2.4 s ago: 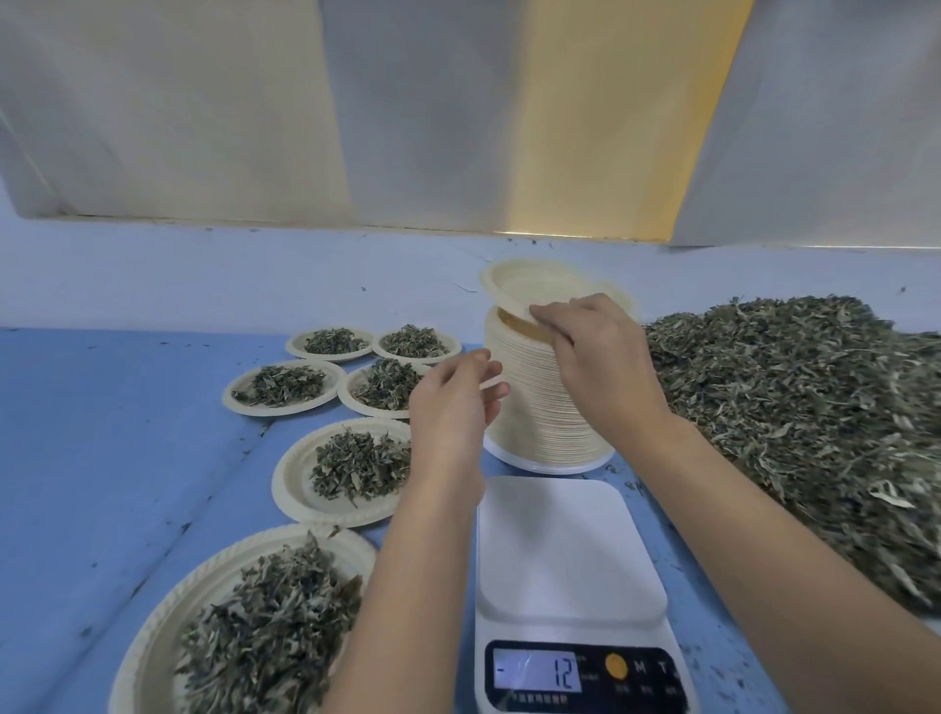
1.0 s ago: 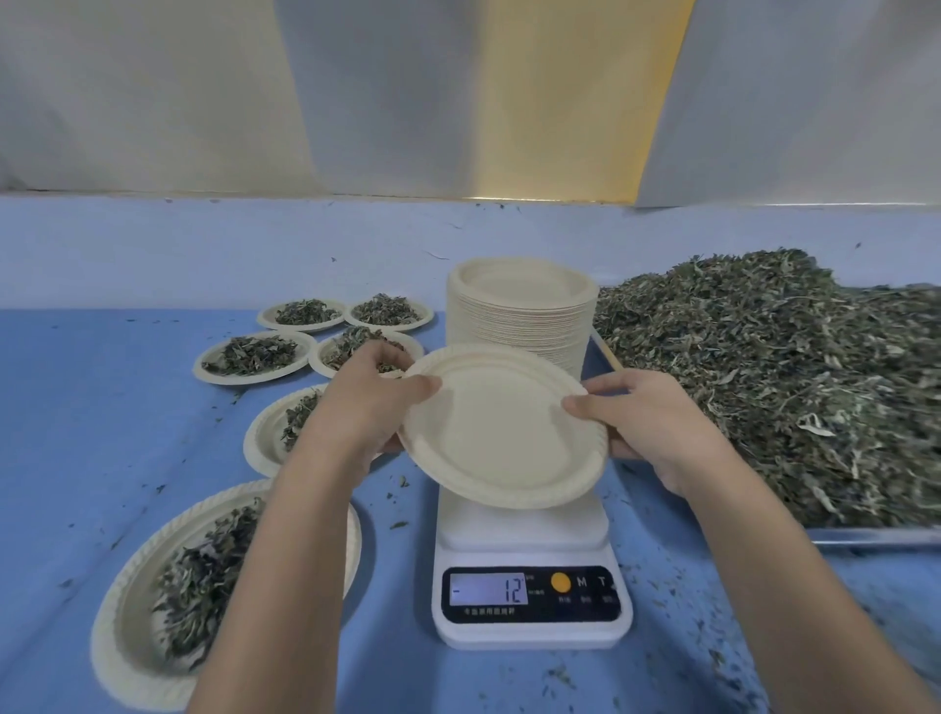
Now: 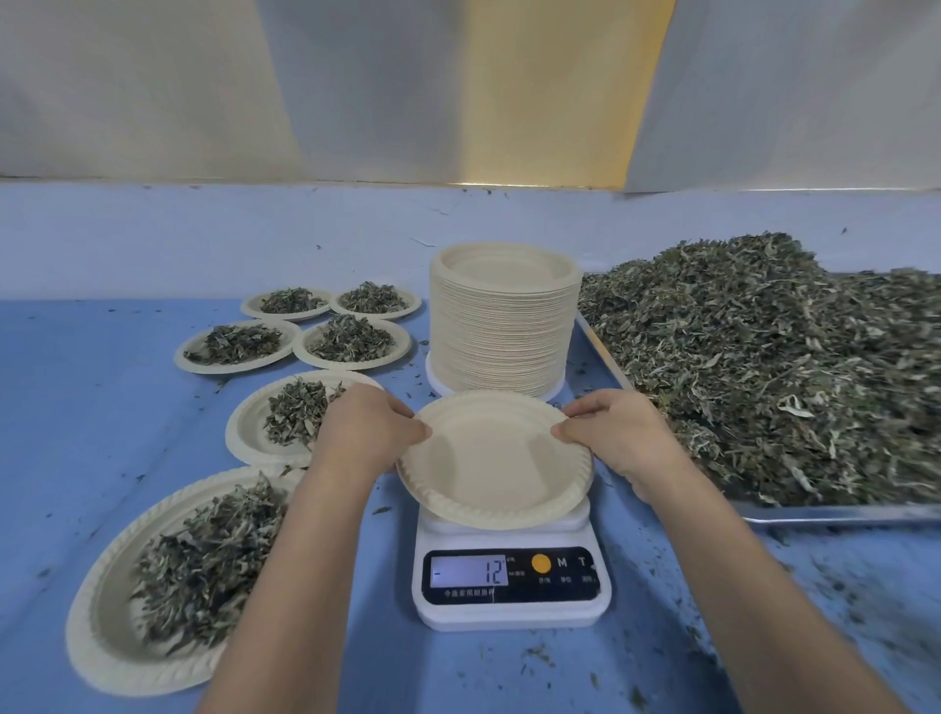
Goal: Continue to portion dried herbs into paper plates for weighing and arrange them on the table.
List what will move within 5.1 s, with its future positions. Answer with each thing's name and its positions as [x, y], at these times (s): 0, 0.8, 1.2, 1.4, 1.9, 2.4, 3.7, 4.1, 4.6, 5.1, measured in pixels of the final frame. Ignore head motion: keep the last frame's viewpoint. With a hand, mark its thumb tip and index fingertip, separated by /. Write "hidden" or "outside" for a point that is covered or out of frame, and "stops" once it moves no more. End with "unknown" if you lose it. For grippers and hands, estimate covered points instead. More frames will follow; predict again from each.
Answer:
clump of dried herbs: hidden hidden hidden hidden hidden hidden [686, 389] [664, 330] [494, 402] [495, 452]
left hand: [426, 428]/[421, 423] [574, 357]/[588, 373] [634, 337]/[660, 351] [628, 333]/[654, 345] [616, 327]/[644, 338] [614, 331]/[640, 345] [611, 357]/[634, 360] [532, 332]/[563, 334] [391, 325]/[422, 328] [401, 333]/[435, 333]
right hand: [552, 427]/[560, 416] [673, 393]/[659, 410] [700, 449]/[687, 471] [691, 413]/[666, 425] [636, 398]/[630, 376] [643, 401]/[637, 355] [679, 360]/[688, 351] [678, 301]/[683, 290] [486, 386]/[481, 370] [452, 390]/[471, 434]

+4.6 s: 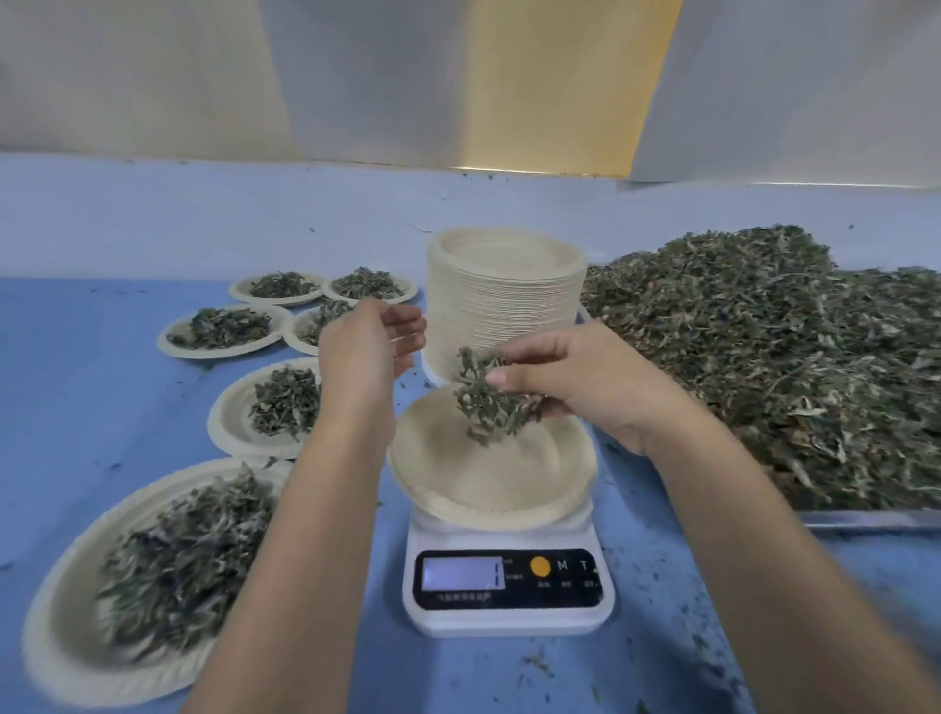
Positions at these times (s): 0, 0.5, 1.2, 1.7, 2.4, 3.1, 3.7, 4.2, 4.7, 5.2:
clump of dried herbs: [494, 395] [497, 447] stops
small pinch of dried herbs: hidden hidden hidden hidden hidden hidden hidden hidden [671, 389] [676, 330]
left hand: [386, 310]/[419, 313] [396, 318]/[432, 319] [407, 321]/[441, 324] [445, 314]/[476, 319] [476, 309]/[511, 313] [634, 310]/[680, 320] [598, 301]/[642, 312] [595, 308]/[640, 315] [599, 316]/[640, 324] [550, 298]/[591, 302]
right hand: [486, 377]/[481, 360] [449, 380]/[469, 428] [515, 297]/[497, 348] [519, 295]/[502, 348] [586, 321]/[569, 332] [693, 428]/[699, 435] [641, 397]/[616, 366] [647, 400]/[621, 398] [683, 380]/[669, 376] [680, 326]/[683, 315]

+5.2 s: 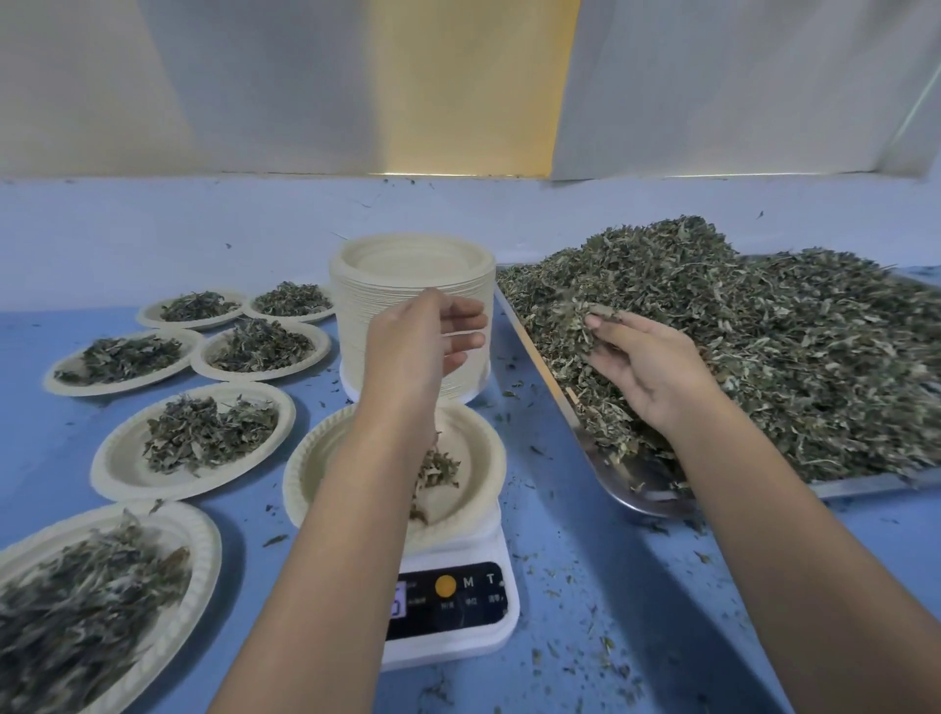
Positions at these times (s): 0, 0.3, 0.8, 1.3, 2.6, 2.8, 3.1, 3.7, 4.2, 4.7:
small pinch of dried herbs: [582, 327] [441, 335] [384, 399] [381, 425] hidden hidden hidden hidden hidden hidden
left hand: [443, 306]/[481, 307] [322, 303]/[360, 302] [275, 306]/[310, 299] [286, 307]/[322, 304] [321, 309]/[358, 309] [339, 308]/[377, 310] [375, 305]/[413, 309] [465, 303]/[504, 308] [448, 299]/[486, 304] [453, 300]/[493, 304]
right hand: [586, 323]/[589, 312] [450, 330]/[443, 310] [382, 394]/[369, 371] [407, 363]/[356, 362] [431, 342]/[421, 378] [432, 347]/[423, 381] [518, 334]/[510, 351] [594, 439]/[594, 391] [592, 389]/[582, 386] [595, 390]/[571, 403]

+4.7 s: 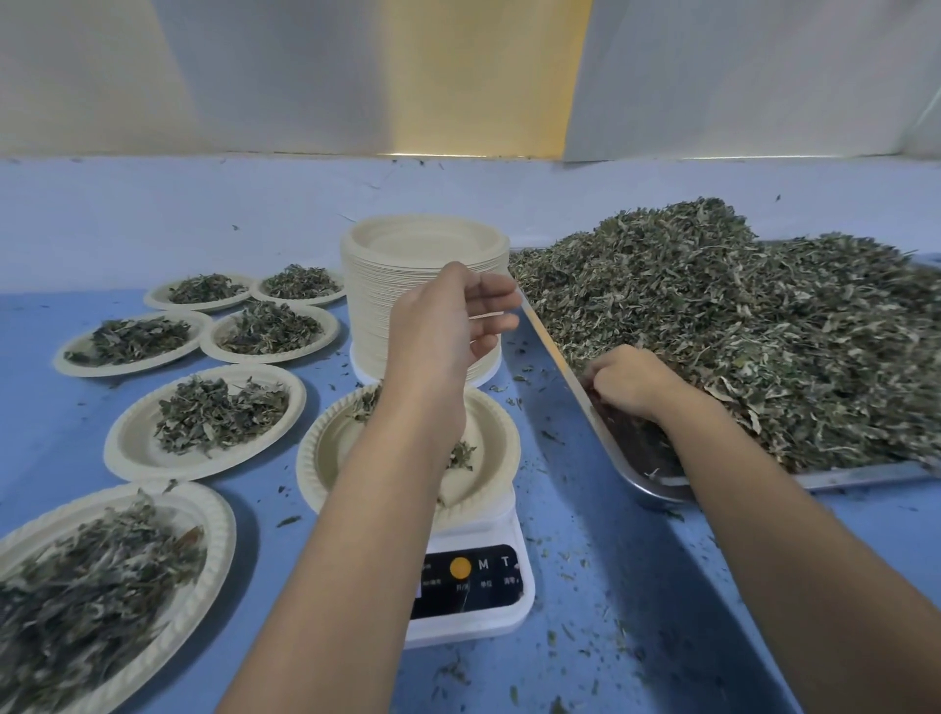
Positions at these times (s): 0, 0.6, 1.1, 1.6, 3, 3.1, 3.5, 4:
beige paper plate: [409, 456] [409, 456] [409, 456] [409, 456] [409, 456] [409, 456] [409, 456] [382, 430]
clump of dried herbs: [456, 455] [456, 455] [456, 455] [456, 455] [456, 455] [456, 455] [429, 438] [403, 412]
left hand: [469, 280]/[510, 284] [452, 278]/[492, 279] [417, 275]/[457, 273] [416, 280]/[456, 276] [291, 334]/[327, 338] [306, 351]/[338, 358] [336, 378]/[354, 378] [316, 382]/[319, 351]
right hand: [607, 375]/[582, 389] [582, 367]/[568, 351] [595, 382]/[574, 387] [602, 340]/[596, 363] [485, 333]/[449, 333] [498, 345]/[464, 341] [492, 358]/[463, 351] [468, 331]/[437, 325]

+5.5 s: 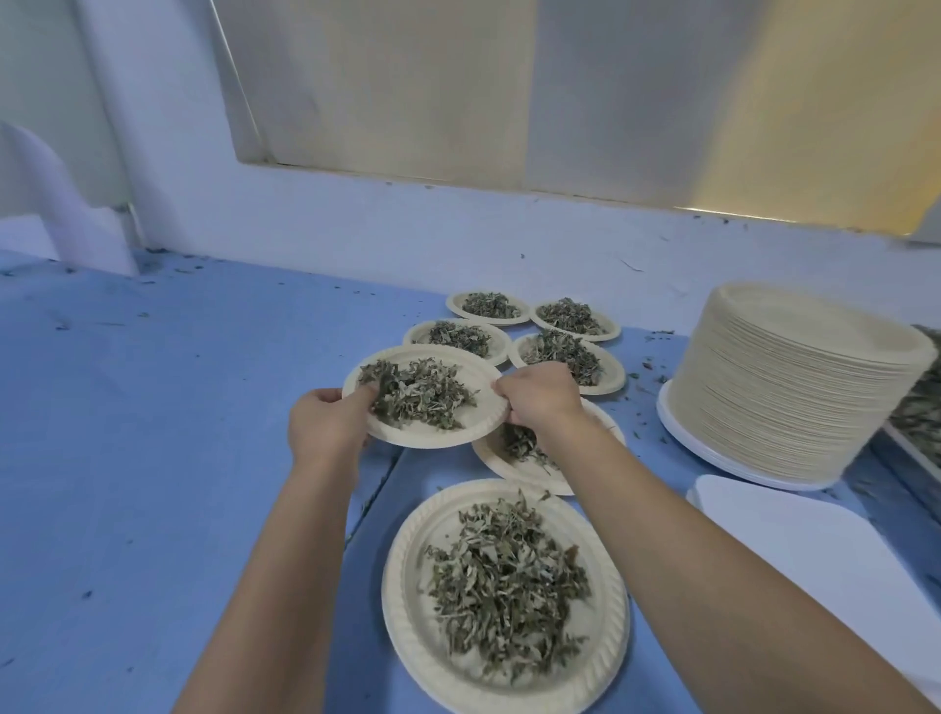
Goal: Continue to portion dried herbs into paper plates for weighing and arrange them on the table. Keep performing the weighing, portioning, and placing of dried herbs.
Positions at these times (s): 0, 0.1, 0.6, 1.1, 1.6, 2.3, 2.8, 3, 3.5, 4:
beige paper plate: [426, 395] [427, 388] [387, 402] [399, 406] stops
beige paper plate: hidden hidden hidden hidden [829, 321] [829, 321] [836, 320] [839, 316] [821, 320] outside
clump of dried herbs: [418, 393] [417, 385] [378, 401] [390, 406] [410, 404] stops
left hand: [369, 383]/[357, 395] [358, 384]/[362, 395] [332, 410]/[328, 419] [343, 428]/[347, 444] [384, 383]/[387, 369] [732, 359]/[755, 349] [744, 360]/[772, 351] [744, 365]/[771, 357] [709, 329]/[723, 360] [759, 384]/[778, 401]
right hand: [495, 387]/[500, 396] [492, 371]/[498, 386] [527, 367]/[513, 370] [536, 365]/[526, 374] [564, 353]/[554, 354] [824, 323]/[791, 310] [819, 335]/[796, 341] [834, 331]/[796, 320] [800, 413]/[775, 379] outside

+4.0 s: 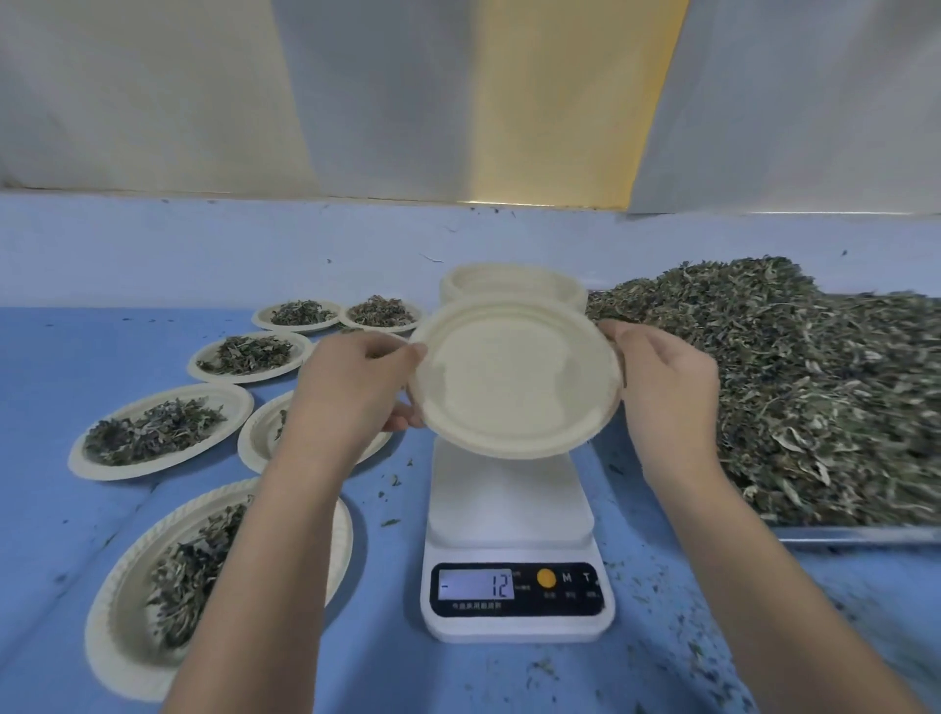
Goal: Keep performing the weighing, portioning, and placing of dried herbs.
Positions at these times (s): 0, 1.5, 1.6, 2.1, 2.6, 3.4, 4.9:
beige paper plate: [515, 375] [503, 472] stops
left hand: [418, 346]/[424, 357] [526, 374]/[526, 399] [567, 376]/[564, 400] [665, 376]/[680, 397] [629, 361]/[658, 375] [625, 365]/[645, 389] [593, 354]/[622, 370]
right hand: [621, 328]/[592, 321] [673, 395]/[656, 378] [680, 409]/[675, 388] [683, 425]/[692, 416] [692, 383]/[678, 365] [641, 403]/[638, 370] [726, 352]/[701, 341]

